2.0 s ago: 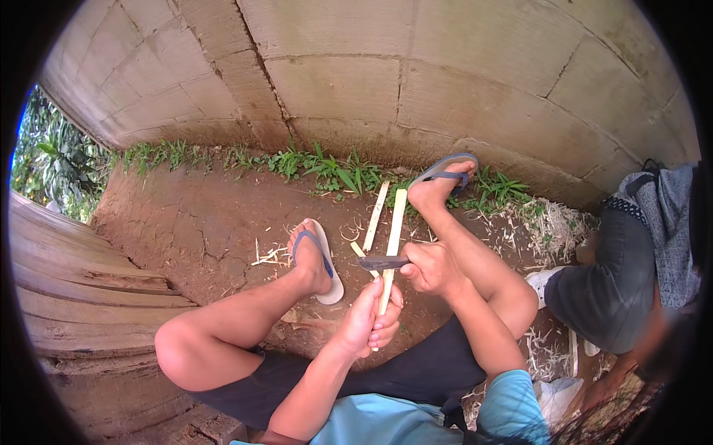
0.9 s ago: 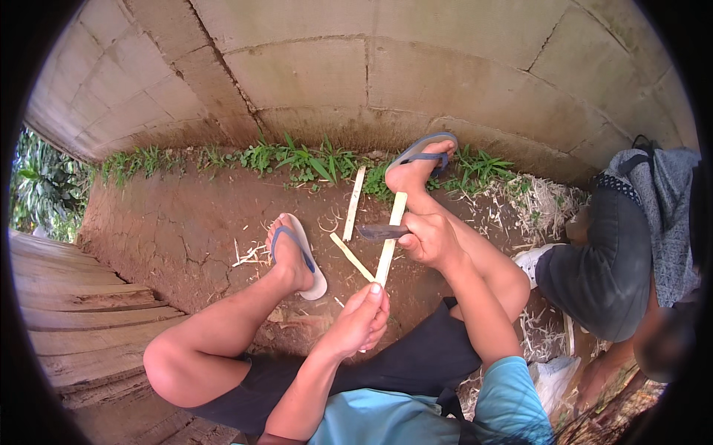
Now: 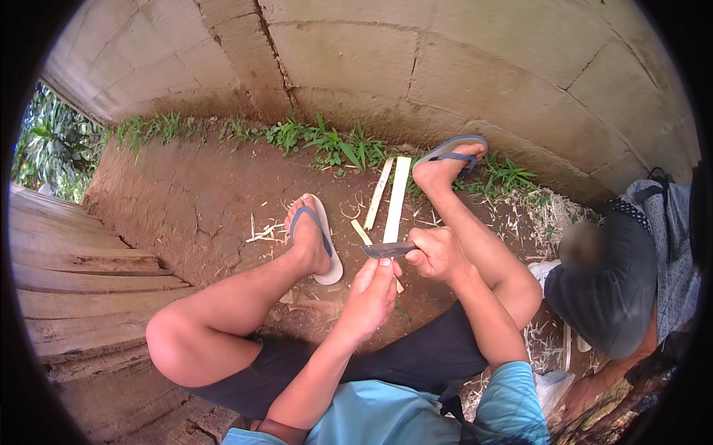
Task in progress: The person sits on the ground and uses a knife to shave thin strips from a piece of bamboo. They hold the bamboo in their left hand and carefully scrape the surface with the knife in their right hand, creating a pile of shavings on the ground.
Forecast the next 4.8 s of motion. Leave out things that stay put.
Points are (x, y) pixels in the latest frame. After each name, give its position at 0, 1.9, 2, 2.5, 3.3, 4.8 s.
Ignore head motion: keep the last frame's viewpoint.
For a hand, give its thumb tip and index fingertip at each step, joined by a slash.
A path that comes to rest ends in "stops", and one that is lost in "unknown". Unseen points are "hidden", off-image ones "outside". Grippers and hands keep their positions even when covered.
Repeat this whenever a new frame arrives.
flat pale bamboo strip: (391, 236) (412, 244) (409, 242) (405, 252) (439, 290) (392, 241)
knife with wooden handle: (410, 248) (432, 231) (429, 234) (428, 224) (522, 178) (409, 238)
left hand: (386, 258)/(397, 275) (391, 270)/(412, 293) (389, 268)/(416, 287) (399, 267)/(415, 270) (425, 301)/(422, 297) (386, 259)/(398, 272)
right hand: (403, 255)/(424, 251) (422, 239)/(441, 239) (422, 241)/(440, 238) (425, 232)/(437, 231) (521, 166)/(501, 188) (400, 244)/(420, 243)

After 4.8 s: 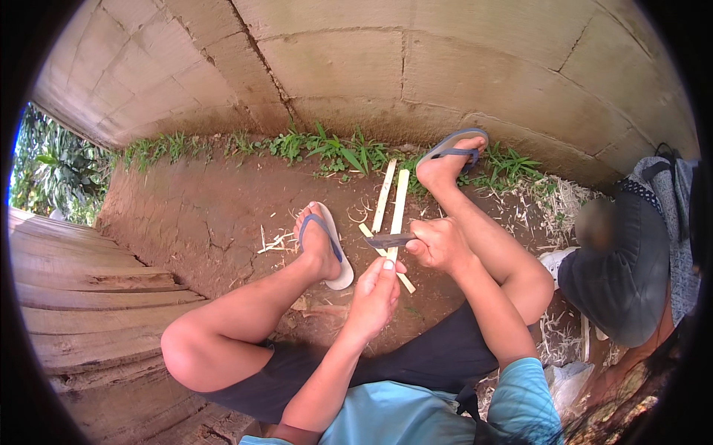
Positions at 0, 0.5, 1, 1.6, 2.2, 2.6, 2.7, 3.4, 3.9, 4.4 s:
flat pale bamboo strip: (394, 243) (430, 275) (390, 239) (398, 248) (349, 222) (316, 231) (343, 251) (409, 258) (380, 245) (381, 248)
knife with wooden handle: (412, 238) (462, 178) (407, 240) (439, 199) (430, 236) (397, 248) (414, 242) (453, 204) (394, 255) (395, 245)
left hand: (389, 261)/(403, 272) (419, 285)/(415, 295) (384, 260)/(394, 273) (394, 268)/(394, 282) (359, 241)/(369, 238) (353, 245)/(351, 227) (376, 249)/(372, 229) (400, 262)/(417, 260) (373, 254)/(390, 267) (374, 250)/(389, 260)
right hand: (403, 244)/(424, 242) (453, 183)/(458, 199) (398, 245)/(423, 243) (444, 185)/(452, 199) (405, 235)/(418, 238) (393, 238)/(384, 251) (405, 227)/(397, 237) (442, 198)/(436, 200) (388, 262)/(407, 259) (392, 252)/(403, 249)

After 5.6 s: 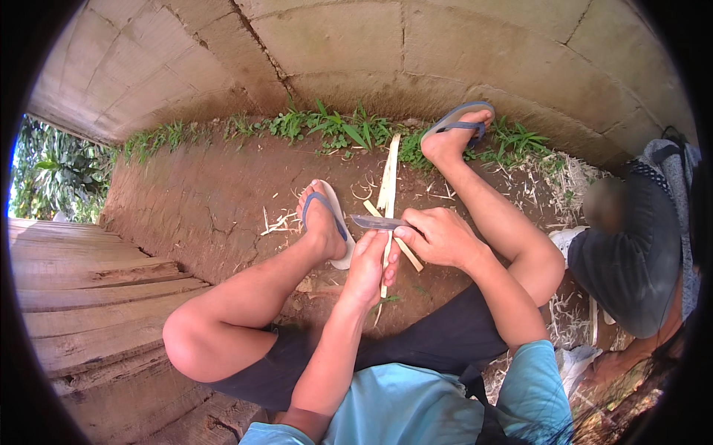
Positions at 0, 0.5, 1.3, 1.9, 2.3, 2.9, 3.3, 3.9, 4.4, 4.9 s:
flat pale bamboo strip: (389, 222) (404, 222) (431, 149) (407, 161) (382, 179) (393, 179) (399, 175) (396, 182) (401, 176) (409, 202)
knife with wooden handle: (403, 226) (418, 226) (481, 168) (429, 173) (399, 193) (411, 205) (413, 204) (408, 207) (423, 192) (512, 122)
left hand: (384, 229)/(394, 238) (395, 232)/(405, 242) (418, 157)/(438, 172) (394, 169)/(415, 185) (372, 189)/(387, 203) (380, 192)/(402, 199) (382, 198)/(405, 202) (383, 207)/(402, 212) (388, 201)/(401, 206) (381, 207)/(394, 228)
right hand: (401, 232)/(416, 231) (415, 235)/(427, 224) (471, 180)/(484, 157) (418, 185)/(441, 178) (384, 199)/(414, 198) (389, 215)/(416, 204) (387, 219)/(421, 197) (386, 223)/(419, 204) (396, 211)/(435, 188) (477, 128)/(489, 150)

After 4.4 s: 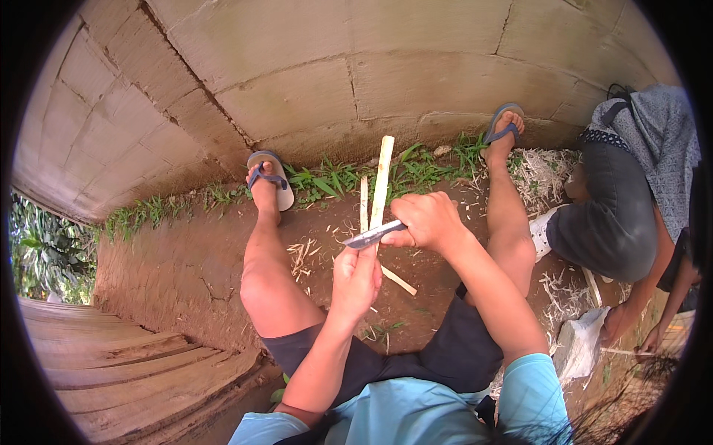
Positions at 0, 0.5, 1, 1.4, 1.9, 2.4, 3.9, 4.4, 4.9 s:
flat pale bamboo strip: (377, 217) (389, 237) (359, 218) (364, 223) (376, 230) (369, 234) (351, 234) (361, 229) (368, 236)
knife with wooden handle: (399, 225) (460, 145) (382, 231) (435, 176) (397, 231) (416, 203) (368, 239) (383, 241) (383, 241)
left hand: (371, 241)/(383, 241) (367, 247)/(382, 262) (355, 242)/(368, 247) (361, 246)/(377, 255) (365, 248)/(383, 265) (360, 247)/(385, 259) (341, 244)/(358, 253) (354, 245)/(367, 261) (362, 247)/(379, 256)
right hand: (380, 247)/(408, 218) (431, 160)/(447, 173) (362, 243)/(393, 231) (414, 184)/(433, 194) (378, 248)/(406, 222) (412, 205)/(428, 211) (360, 254)/(385, 245) (373, 253)/(390, 236) (375, 251)/(393, 239)

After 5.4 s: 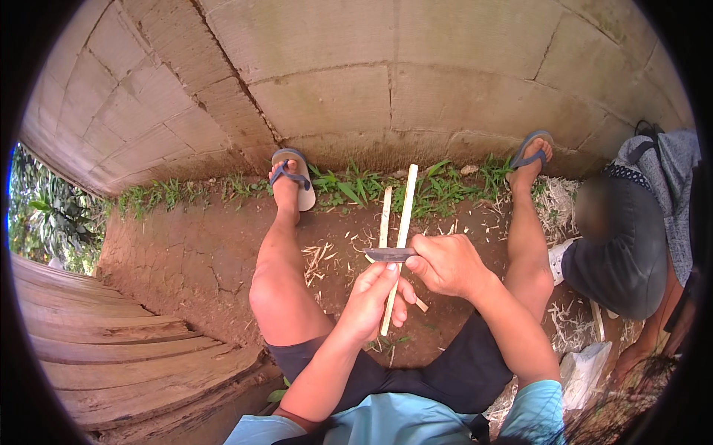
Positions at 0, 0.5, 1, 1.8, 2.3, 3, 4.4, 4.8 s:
knife with wooden handle: (414, 254) (417, 253) (413, 259) (412, 260) (412, 247) (406, 261) (406, 257) (460, 207)
left hand: (390, 261)/(407, 267) (391, 265)/(407, 267) (391, 263)/(399, 247) (384, 268)/(399, 279) (385, 260)/(398, 277) (384, 268)/(398, 283) (391, 268)/(398, 270) (390, 264)/(405, 264)
right hand: (406, 261)/(427, 256) (408, 261)/(429, 258) (404, 268)/(421, 263) (401, 273)/(422, 265) (398, 257)/(428, 244) (394, 272)/(420, 260) (395, 264)/(419, 251) (452, 209)/(463, 217)

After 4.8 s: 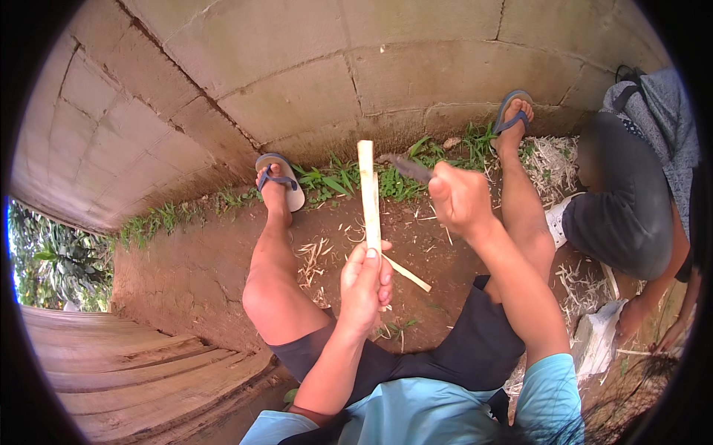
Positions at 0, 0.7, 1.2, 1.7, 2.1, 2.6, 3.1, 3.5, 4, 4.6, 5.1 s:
flat pale bamboo strip: (372, 226) (366, 224) (371, 234) (381, 239) (380, 236) (384, 237) (389, 236) (373, 238) (369, 235) (378, 236) (370, 234)
knife with wooden handle: (435, 180) (402, 225) (398, 237) (404, 241) (397, 239) (396, 249) (403, 248) (434, 188) (387, 244) (442, 142) (388, 237)
left hand: (373, 249)/(390, 246) (358, 245)/(381, 250) (363, 248)/(384, 266) (372, 253)/(387, 277) (371, 251)/(392, 271) (377, 256)/(389, 278) (377, 257)/(393, 283) (363, 251)/(382, 278) (361, 253)/(376, 271) (372, 247)/(387, 267) (362, 246)/(379, 265)
right hand: (425, 183)/(442, 190) (393, 230)/(413, 229) (386, 253)/(411, 239) (390, 259)/(416, 238) (387, 254)/(402, 235) (384, 264)/(408, 245) (389, 262)/(420, 238) (422, 194)/(446, 196) (372, 258)/(402, 240) (435, 142)/(445, 162) (376, 249)/(404, 237)

